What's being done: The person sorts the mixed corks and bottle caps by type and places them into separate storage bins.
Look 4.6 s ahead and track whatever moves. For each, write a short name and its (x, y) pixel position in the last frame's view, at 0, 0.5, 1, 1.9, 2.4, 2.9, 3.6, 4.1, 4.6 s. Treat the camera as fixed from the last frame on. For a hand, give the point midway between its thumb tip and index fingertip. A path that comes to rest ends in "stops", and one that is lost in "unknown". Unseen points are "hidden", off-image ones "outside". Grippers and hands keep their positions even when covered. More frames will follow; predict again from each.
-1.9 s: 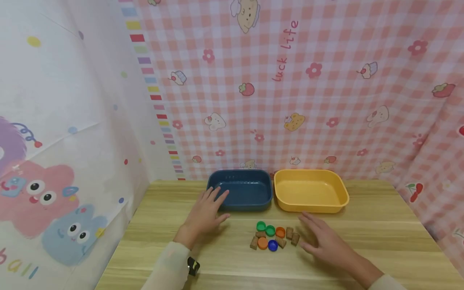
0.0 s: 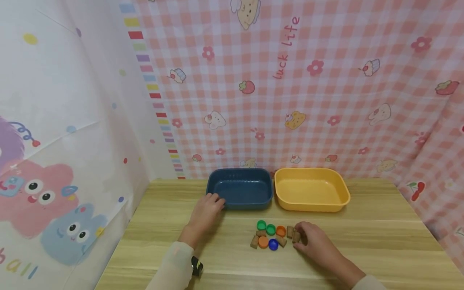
brown cork: (296, 237) (297, 237) (298, 232) (296, 217) (290, 205) (281, 194) (271, 188) (265, 185) (261, 182)
right hand: (290, 234) (292, 233) (293, 229) (291, 214) (285, 203) (277, 194) (267, 186) (261, 184) (257, 182)

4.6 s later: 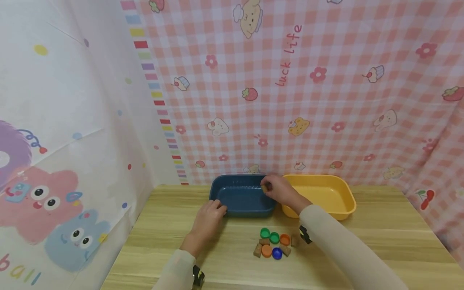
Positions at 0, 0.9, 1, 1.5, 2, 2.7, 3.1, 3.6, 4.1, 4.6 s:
brown cork: (265, 188) (261, 190) (260, 190) (260, 192) (259, 198) stops
right hand: (261, 188) (257, 189) (257, 189) (256, 190) (255, 189) (256, 189) (258, 189) (265, 192) (273, 199) (282, 210)

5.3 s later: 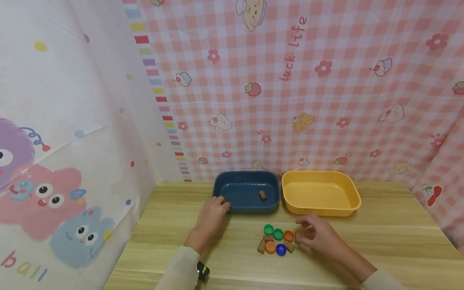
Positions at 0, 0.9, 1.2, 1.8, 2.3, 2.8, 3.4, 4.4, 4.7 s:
brown cork: (298, 237) (298, 237) (298, 236) (300, 237) (299, 228) (296, 218) (289, 202) (271, 190) (268, 187)
right hand: (292, 227) (292, 233) (293, 232) (295, 233) (295, 225) (291, 213) (285, 199) (268, 188) (264, 186)

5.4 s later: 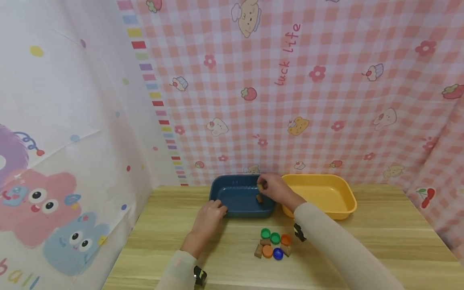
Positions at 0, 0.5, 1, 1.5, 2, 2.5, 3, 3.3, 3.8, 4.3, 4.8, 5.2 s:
brown cork: (260, 188) (257, 189) (254, 191) (251, 200) stops
right hand: (258, 186) (254, 186) (251, 189) (251, 189) (253, 188) (257, 190) (265, 199) (271, 206) (277, 220) (282, 233) (280, 234) (279, 235)

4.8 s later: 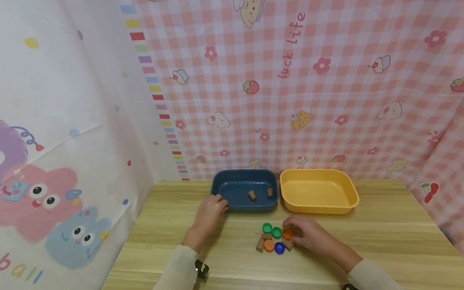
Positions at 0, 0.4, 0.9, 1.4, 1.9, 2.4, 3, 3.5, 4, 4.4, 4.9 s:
dark orange bottle cap: (287, 234) (287, 233) (288, 233) (290, 232) (293, 228) (300, 215) (304, 198) (303, 190) (302, 185) stops
right hand: (282, 229) (280, 230) (280, 230) (283, 229) (286, 225) (293, 213) (297, 199) (296, 190) (294, 185) stops

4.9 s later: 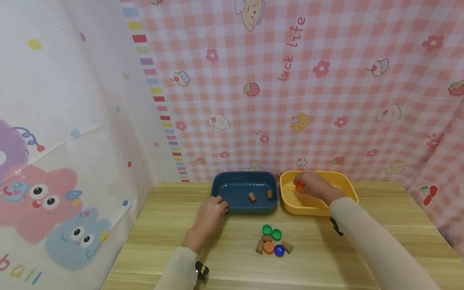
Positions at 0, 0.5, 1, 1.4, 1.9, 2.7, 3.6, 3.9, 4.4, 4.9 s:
right hand: (292, 186) (290, 187) (291, 187) (292, 185) (294, 187) (301, 195) (296, 215) (290, 224) (282, 240) (280, 245)

